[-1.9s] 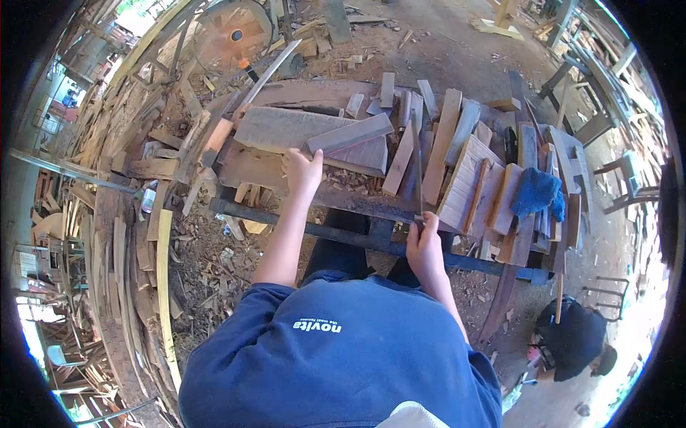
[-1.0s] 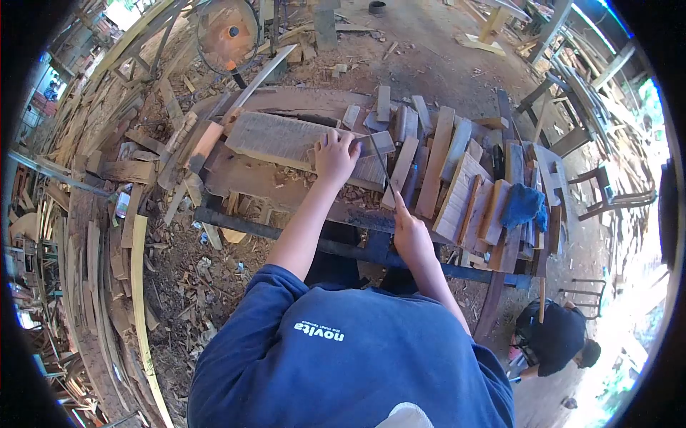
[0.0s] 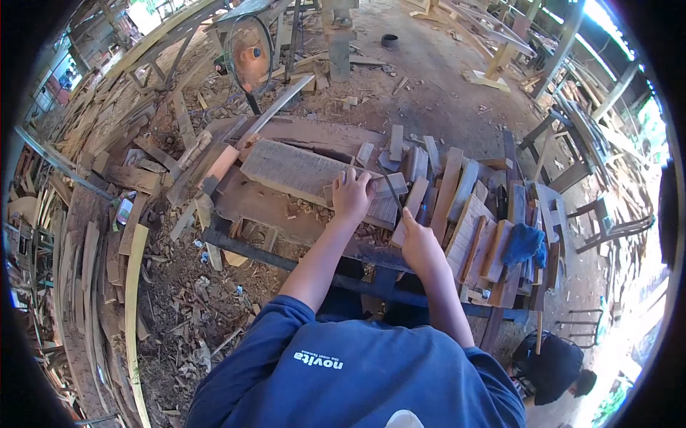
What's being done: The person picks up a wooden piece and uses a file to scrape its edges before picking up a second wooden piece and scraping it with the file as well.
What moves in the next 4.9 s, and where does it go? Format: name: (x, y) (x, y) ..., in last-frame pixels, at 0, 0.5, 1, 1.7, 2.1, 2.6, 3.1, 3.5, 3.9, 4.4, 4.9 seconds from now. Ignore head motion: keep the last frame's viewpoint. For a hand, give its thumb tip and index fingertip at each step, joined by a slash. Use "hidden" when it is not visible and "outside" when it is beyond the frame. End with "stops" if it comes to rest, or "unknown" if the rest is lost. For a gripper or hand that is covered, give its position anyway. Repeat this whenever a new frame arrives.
long metal file: (392, 190) (397, 201) (399, 208) (400, 206) (396, 198) (392, 190) (386, 190) (391, 196) (392, 207) (392, 201) (391, 201)
right hand: (408, 232)/(406, 210) (415, 244)/(413, 220) (414, 252)/(414, 230) (419, 259)/(416, 227) (413, 241)/(411, 212) (404, 230)/(403, 207) (394, 238)/(395, 209) (401, 244)/(403, 212) (404, 259)/(404, 234) (404, 247)/(404, 226) (401, 246)/(402, 222)

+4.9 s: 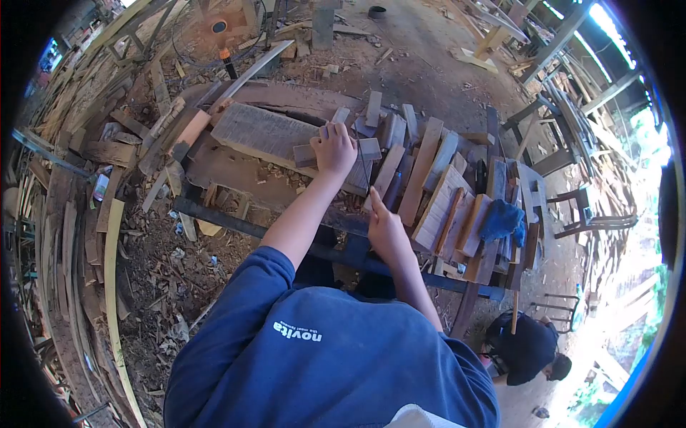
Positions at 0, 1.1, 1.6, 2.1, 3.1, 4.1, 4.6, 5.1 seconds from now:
right hand: (372, 213)/(375, 187) (370, 215)/(373, 188) (378, 216)/(380, 188) (380, 213)/(380, 185) (379, 202)/(379, 180) (388, 208)/(386, 184) (386, 205)/(384, 183) (379, 211)/(379, 188)

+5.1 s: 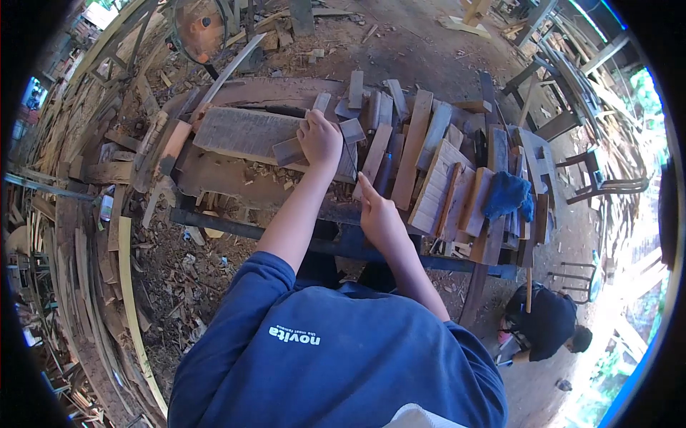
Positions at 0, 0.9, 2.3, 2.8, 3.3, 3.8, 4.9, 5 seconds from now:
right hand: (364, 200)/(363, 176) (377, 210)/(373, 186) (365, 181)/(359, 159) (363, 182)/(360, 159) (363, 186)/(358, 162) (371, 199)/(365, 175) (375, 220)/(369, 183) (376, 220)/(369, 183)

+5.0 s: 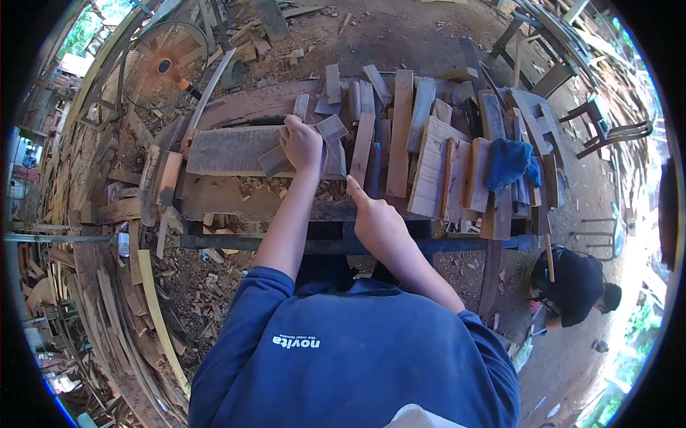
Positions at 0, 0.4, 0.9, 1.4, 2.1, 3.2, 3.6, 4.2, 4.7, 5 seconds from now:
long metal file: (338, 159) (350, 146) (338, 155) (331, 145) (326, 145) (332, 153) (324, 140) (323, 138) (322, 140) (339, 159)
right hand: (367, 216)/(355, 179) (376, 196)/(370, 166) (369, 206)/(362, 178) (352, 184)/(343, 159) (353, 187)/(346, 162) (361, 197)/(353, 175) (351, 176)/(344, 155) (352, 173)/(343, 152) (350, 175)/(343, 155) (365, 198)/(367, 186)

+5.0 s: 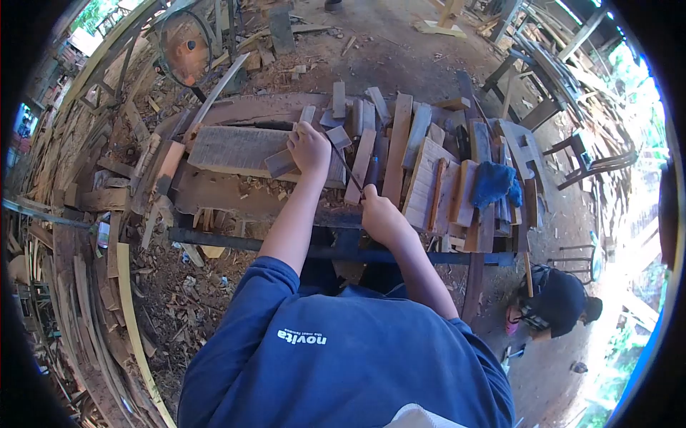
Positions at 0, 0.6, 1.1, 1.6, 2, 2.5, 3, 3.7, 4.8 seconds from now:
flat rectangular wooden piece: (308, 151) (308, 151) (309, 151) (309, 151) (309, 154) (310, 167) (306, 156) stops
long metal file: (345, 165) (344, 163) (344, 166) (341, 161) (368, 195) (357, 205) (355, 195) (344, 184) (338, 174)
left hand: (315, 133)/(305, 129) (313, 131)/(306, 129) (313, 135)/(302, 129) (312, 132)/(306, 130) (316, 135)/(311, 130) (332, 180)/(327, 144) (331, 167)/(324, 140) (325, 162)/(314, 144) (320, 160)/(313, 148)
right hand: (365, 202)/(367, 192) (368, 206)/(369, 198) (368, 214)/(370, 206) (359, 198)/(360, 191) (380, 254)/(383, 248) (374, 260)/(377, 253) (371, 252)/(375, 245) (363, 239)/(367, 231) (349, 226)/(354, 217)

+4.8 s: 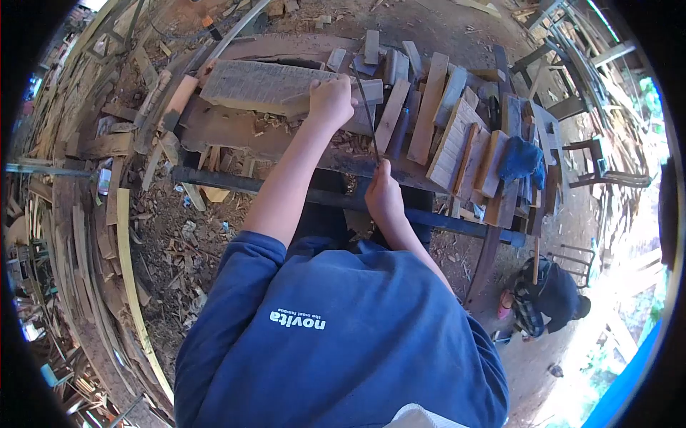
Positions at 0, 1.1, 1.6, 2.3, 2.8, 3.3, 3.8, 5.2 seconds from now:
long metal file: (369, 118) (376, 137) (374, 127) (361, 98) (360, 98) (362, 114) (355, 79) (367, 117)
right hand: (373, 175)/(380, 166) (387, 198)/(390, 187) (385, 184)/(389, 175) (370, 144)/(373, 136) (368, 137)/(371, 132) (373, 181)/(377, 173) (369, 128)/(371, 118) (373, 174)/(377, 164)

